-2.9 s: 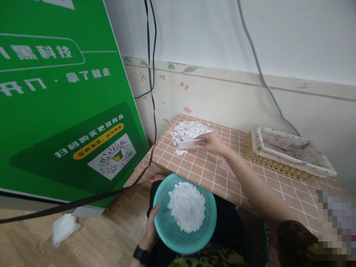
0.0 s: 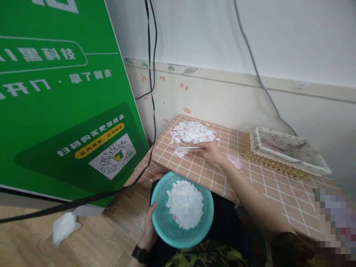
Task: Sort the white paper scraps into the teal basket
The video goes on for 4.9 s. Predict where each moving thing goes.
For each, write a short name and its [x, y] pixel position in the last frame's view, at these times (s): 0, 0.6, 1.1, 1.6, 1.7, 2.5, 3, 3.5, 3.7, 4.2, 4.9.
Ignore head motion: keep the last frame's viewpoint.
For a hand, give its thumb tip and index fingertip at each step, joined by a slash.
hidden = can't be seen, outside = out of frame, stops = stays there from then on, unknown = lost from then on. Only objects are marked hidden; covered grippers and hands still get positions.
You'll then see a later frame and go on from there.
teal plastic basket: [182, 210] [174, 202] [174, 199] [173, 197] [172, 198] [180, 206] [179, 204] stops
white plastic scraper card: [189, 149] [193, 165] [189, 162] [185, 165] [189, 152] [183, 140] [180, 136] [186, 135] [184, 138] [188, 143] [197, 143]
left hand: [160, 203]/[164, 201] [150, 197]/[155, 194] [149, 189]/[155, 187] [147, 189]/[152, 187] [147, 190]/[152, 188] [156, 195]/[162, 195] stops
right hand: [196, 150]/[190, 150] [204, 167]/[196, 165] [200, 165]/[192, 162] [195, 167]/[188, 164] [198, 157]/[192, 154] [192, 140]/[187, 140] [188, 134]/[183, 135] [193, 133]/[189, 135] [193, 137]/[189, 138] [197, 141]/[191, 142] [206, 142]/[201, 142]

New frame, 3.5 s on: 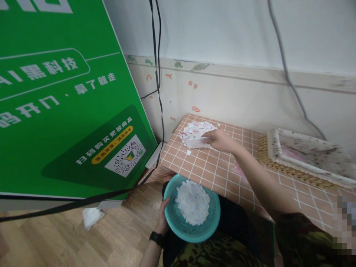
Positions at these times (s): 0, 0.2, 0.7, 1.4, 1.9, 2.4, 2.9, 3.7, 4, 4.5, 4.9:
white plastic scraper card: [197, 143] [195, 146] [200, 152] [209, 152] [212, 154] [208, 152] [218, 150] [221, 160] [217, 164] [220, 172] [221, 176]
right hand: [206, 142]/[201, 144] [206, 145]/[201, 146] [210, 150]/[204, 151] [220, 152]/[214, 151] [222, 155]/[217, 153] [217, 152]/[212, 150] [228, 151]/[222, 150] [232, 161]/[226, 160] [228, 166]/[222, 164] [231, 173]/[225, 172] [233, 178]/[227, 178]

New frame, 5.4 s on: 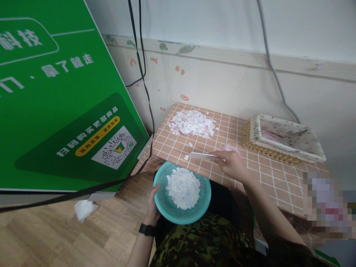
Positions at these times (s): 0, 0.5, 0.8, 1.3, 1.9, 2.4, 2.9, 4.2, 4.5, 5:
white plastic scraper card: [204, 156] [201, 157] [203, 159] [203, 162] [224, 163] [224, 163] [221, 158] [203, 146] [208, 148] [205, 156]
right hand: [214, 157]/[207, 157] [211, 159]/[206, 158] [214, 163]/[205, 159] [222, 174]/[210, 166] [233, 173]/[227, 166] [233, 170]/[227, 164] [232, 168]/[225, 160] [213, 148]/[207, 146] [217, 152]/[212, 150] [215, 159]/[209, 157]

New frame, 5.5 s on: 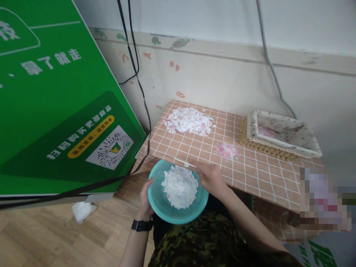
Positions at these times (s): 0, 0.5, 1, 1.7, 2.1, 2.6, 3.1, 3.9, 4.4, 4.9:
teal plastic basket: [178, 192] [176, 192] [176, 196] [179, 201] [182, 202] [187, 204] [187, 204] [183, 198] stops
white plastic scraper card: [186, 163] [158, 144] [164, 140] [202, 146] [226, 149] [223, 148] [252, 147] [236, 164] [246, 146] [241, 143]
left hand: [155, 180]/[159, 179] [151, 179]/[156, 177] [152, 183]/[156, 182] [156, 187]/[159, 185] [161, 188]/[164, 186] [167, 191]/[169, 189] [168, 192]/[170, 190] [163, 190]/[165, 188] stops
right hand: [199, 170]/[189, 164] [167, 158]/[159, 147] [162, 151]/[160, 142] [201, 160]/[199, 147] [225, 158]/[222, 147] [228, 152]/[222, 147] [260, 155]/[254, 147] [249, 166]/[243, 163] [257, 150]/[251, 148] [244, 152]/[240, 148]

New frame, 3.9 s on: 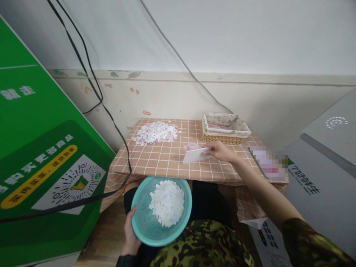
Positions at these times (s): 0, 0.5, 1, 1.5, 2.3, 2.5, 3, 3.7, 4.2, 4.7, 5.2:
white plastic scraper card: [196, 155] [200, 139] [197, 139] [179, 146] [175, 135] [173, 137] [166, 139] [169, 143] [171, 140] [171, 144] [168, 144]
right hand: [204, 153]/[202, 153] [206, 139]/[204, 140] [201, 144]/[199, 143] [184, 147]/[181, 144] [179, 136]/[177, 133] [177, 137]/[175, 134] [171, 135]/[170, 135] [173, 137]/[171, 136] [175, 136]/[173, 133] [174, 138]/[173, 136] [171, 141]/[169, 140]

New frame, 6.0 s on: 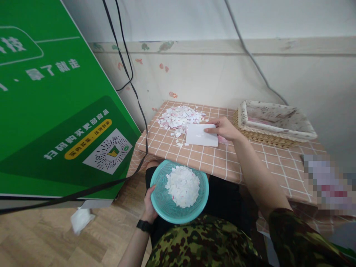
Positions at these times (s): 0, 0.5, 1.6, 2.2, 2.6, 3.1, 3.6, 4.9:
teal plastic basket: [180, 192] [179, 197] [178, 194] [177, 193] [174, 192] [173, 191] [171, 190] [176, 192]
white plastic scraper card: [201, 135] [203, 137] [201, 139] [197, 134] [191, 138] [192, 137] [187, 142] [210, 127]
left hand: [156, 186]/[159, 185] [154, 187]/[157, 187] [153, 184]/[158, 181] [152, 184]/[157, 181] [150, 182]/[154, 179] [149, 180]/[152, 178] [146, 177]/[148, 175] [153, 182]/[156, 181]
right hand: [206, 131]/[202, 127] [207, 132]/[203, 129] [205, 135]/[202, 132] [202, 131]/[200, 127] [196, 134]/[196, 131] [197, 136]/[200, 133] [193, 141]/[195, 137] [215, 124]/[214, 125]

